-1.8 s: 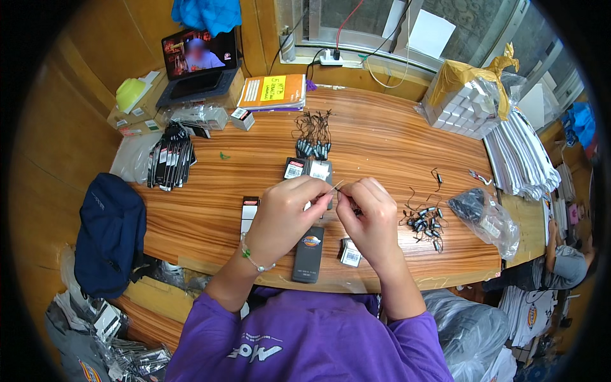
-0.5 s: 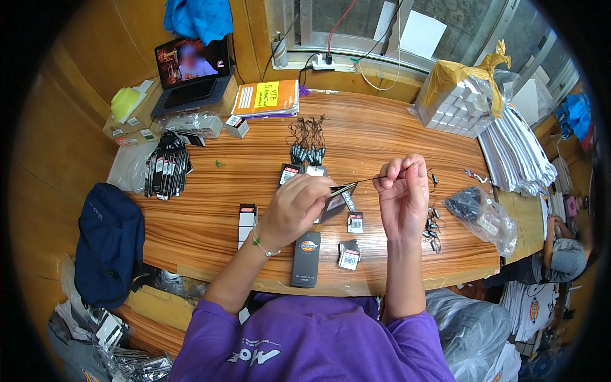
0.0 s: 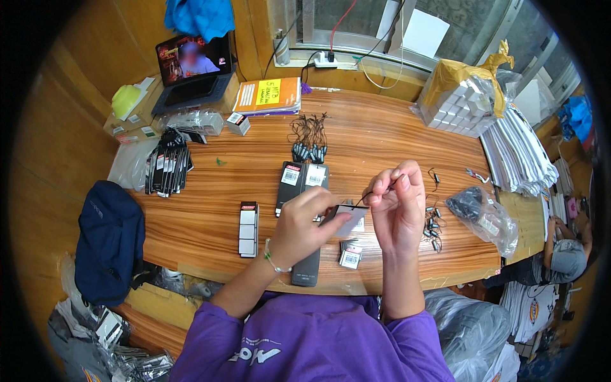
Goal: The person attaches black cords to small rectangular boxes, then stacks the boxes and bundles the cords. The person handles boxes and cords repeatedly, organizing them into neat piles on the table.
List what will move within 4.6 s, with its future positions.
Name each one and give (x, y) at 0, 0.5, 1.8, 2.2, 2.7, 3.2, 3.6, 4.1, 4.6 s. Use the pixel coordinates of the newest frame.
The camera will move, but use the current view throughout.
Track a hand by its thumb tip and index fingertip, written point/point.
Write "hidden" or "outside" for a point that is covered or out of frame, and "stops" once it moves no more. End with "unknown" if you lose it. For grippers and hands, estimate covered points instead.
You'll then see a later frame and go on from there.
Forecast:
black hang tag set with barcode label: (347, 221) (356, 237) (341, 220) (339, 218) (340, 223) (353, 212) (296, 183) (292, 186) (293, 188)
black cord with plastic seal: (368, 196) (368, 202) (347, 199) (348, 204) (348, 203) (376, 161) (327, 130) (310, 126) (310, 136)
left hand: (345, 216)/(338, 207) (355, 215)/(361, 203) (337, 194)/(333, 191) (340, 201)/(338, 199) (341, 196)/(339, 198) (348, 207)/(343, 169) (295, 173)/(296, 152) (294, 185)/(277, 159) (295, 190)/(273, 169)
right hand: (407, 179)/(400, 176) (409, 176)/(404, 171) (358, 203)/(362, 185) (353, 208)/(361, 191) (350, 206)/(351, 207) (383, 160)/(371, 157) (362, 87)/(351, 97) (304, 94)/(301, 104) (307, 109)/(309, 108)

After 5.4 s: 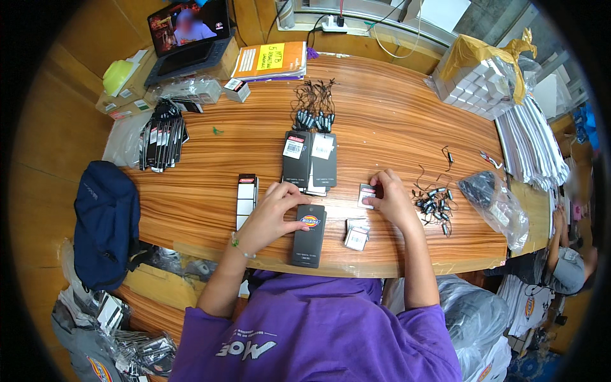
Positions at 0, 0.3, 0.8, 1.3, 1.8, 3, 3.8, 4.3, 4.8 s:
black logo hang tag: (308, 235) (299, 222) (317, 208) (325, 220) (386, 224) (351, 229) (343, 178) (349, 174) (350, 175)
small barcode label: (367, 196) (360, 210) (310, 197) (322, 207) (381, 223) (353, 225) (342, 176) hidden hidden
black cord with plastic seal: hidden hidden hidden (445, 192) (388, 200) (381, 192) (356, 181) stops
left hand: (306, 228)/(308, 198) (297, 213)/(305, 189) (299, 197)/(302, 177) (311, 206)/(317, 186) (371, 218)/(381, 208) (342, 216)/(351, 208) (334, 174)/(336, 163) (341, 181)/(345, 170) (343, 185)/(349, 171)
right hand: (368, 201)/(376, 185) (362, 212)/(361, 190) (453, 190)/(450, 194) (446, 191)/(448, 187) (395, 199)/(389, 184) (424, 209)/(422, 205) (359, 189)/(364, 186) (358, 182)/(363, 184) (356, 179)/(362, 179)

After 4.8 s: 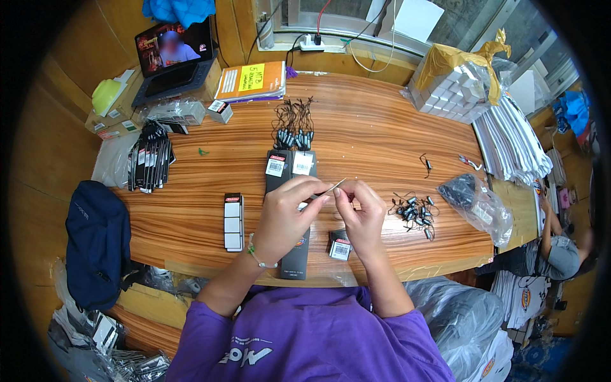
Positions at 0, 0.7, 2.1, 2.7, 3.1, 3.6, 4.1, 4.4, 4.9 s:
black logo hang tag: (327, 190) (321, 201) (303, 206) (307, 211) (318, 211) (314, 194) (305, 203) (306, 198) (302, 224)
long white tag with black top: (233, 222) (233, 222) (306, 180) (313, 173) (276, 171) (298, 185) (304, 224) hidden hidden
black cord with plastic seal: (339, 192) (347, 183) (317, 182) (321, 178) (333, 177) (338, 180) (339, 180) (317, 188) (317, 195)
left hand: (323, 199)/(328, 186) (318, 199)/(323, 183) (298, 189)/(302, 171) (306, 189)/(312, 174) (301, 199)/(309, 190) (301, 190)/(301, 182) (305, 188)/(305, 184) (302, 188)/(300, 186) (308, 195)/(303, 191)
right hand: (335, 194)/(341, 193) (398, 158)/(391, 160) (322, 185)/(331, 168) (325, 173)/(325, 159) (366, 152)/(361, 151) (375, 159)/(367, 156) (374, 169)/(364, 154) (333, 190)/(338, 176) (330, 199)/(335, 186)

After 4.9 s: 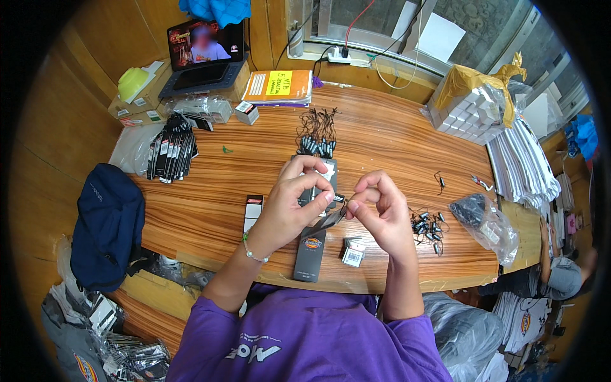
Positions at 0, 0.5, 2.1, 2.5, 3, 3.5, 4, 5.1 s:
black logo hang tag: (324, 224) (318, 237) (322, 187) (323, 185) (327, 181) stops
black logo hang tag: (309, 257) (309, 257) (309, 257) (309, 257) (309, 257) (309, 257) (316, 245) (336, 250)
small barcode label: hidden hidden (353, 255) (353, 255) (353, 255) (353, 255) (358, 246) (338, 248)
black cord with plastic seal: (340, 200) (337, 212) (346, 133) (333, 121) (327, 131) hidden hidden hidden
left hand: (331, 198)/(326, 195) (333, 208)/(325, 205) (322, 176)/(324, 160) (320, 176)/(319, 155) (278, 189)/(272, 170) (308, 252)/(307, 220) (304, 246)/(304, 222) (319, 248)/(322, 236)
right hand: (352, 203)/(357, 192) (344, 218)/(351, 206) (371, 92)/(365, 97) (332, 92)/(328, 99) (326, 112)/(326, 117) (352, 235)/(361, 228) (358, 248)/(365, 238) (339, 249)/(349, 227)

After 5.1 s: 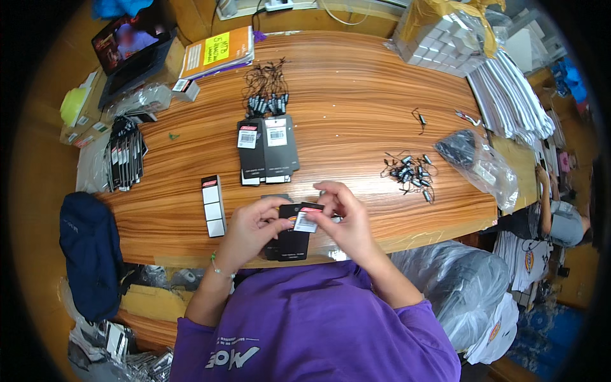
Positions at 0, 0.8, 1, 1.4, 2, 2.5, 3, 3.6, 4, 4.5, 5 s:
black logo hang tag: (293, 233) (286, 224) (288, 221) (328, 216) (367, 190) (353, 199) (336, 163) (331, 156) (335, 154) (348, 147) (345, 157)
small barcode label: (307, 219) (286, 209) (287, 207) (326, 212) (370, 185) (356, 196) (335, 158) (330, 152) (333, 152) hidden hidden
black cord with plastic seal: hidden (410, 160) (408, 162) (425, 147) (383, 159) (382, 162) (427, 139) (344, 159) (344, 156) (336, 183) (356, 152)
left hand: (287, 222)/(289, 206) (281, 212)/(281, 190) (281, 210)/(282, 189) (315, 207)/(325, 200) (367, 177)/(377, 167) (350, 188)/(359, 178) (327, 159)/(329, 140) (322, 153)/(323, 133) (324, 156)/(329, 139) (326, 162)/(338, 146) (326, 163)/(346, 147)
right hand: (311, 218)/(317, 191) (414, 158)/(414, 153) (411, 160)/(413, 156) (432, 149)/(433, 147) (388, 161)/(390, 151) (429, 164)/(431, 146) (423, 139)/(415, 136) (347, 157)/(351, 159) (349, 154)/(353, 159) (349, 149)/(345, 163) (348, 159)/(353, 145)

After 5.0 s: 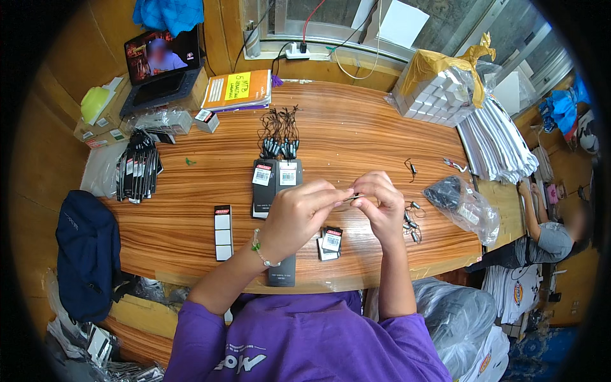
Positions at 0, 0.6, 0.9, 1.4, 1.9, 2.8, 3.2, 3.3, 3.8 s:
black logo hang tag: (347, 200) (327, 182) (321, 188) (343, 187) (327, 188) (308, 223) (301, 221) (294, 223) hidden
long white tag with black top: (223, 232) (223, 232) (223, 232) (223, 235) (225, 222) (294, 206) (298, 194) (299, 192) (281, 173)
black cord with plastic seal: (356, 196) (350, 207) (344, 183) (363, 176) (350, 183) (311, 191) (309, 186) (311, 187) (327, 191)
left hand: (332, 203)/(349, 191) (336, 205)/(348, 195) (317, 197)/(324, 183) (227, 226)/(220, 199) (230, 205)/(225, 197) (306, 190)/(304, 185) (304, 190)/(305, 182) (305, 191)/(307, 184) (313, 205)/(323, 197)
right hand: (350, 201)/(354, 190) (361, 188)/(356, 191) (397, 154)/(392, 154) (376, 167)/(377, 154) (364, 172)/(362, 166) (316, 187)/(319, 187) (316, 182)/(318, 181) (316, 181)/(321, 179) (333, 184)/(327, 185)

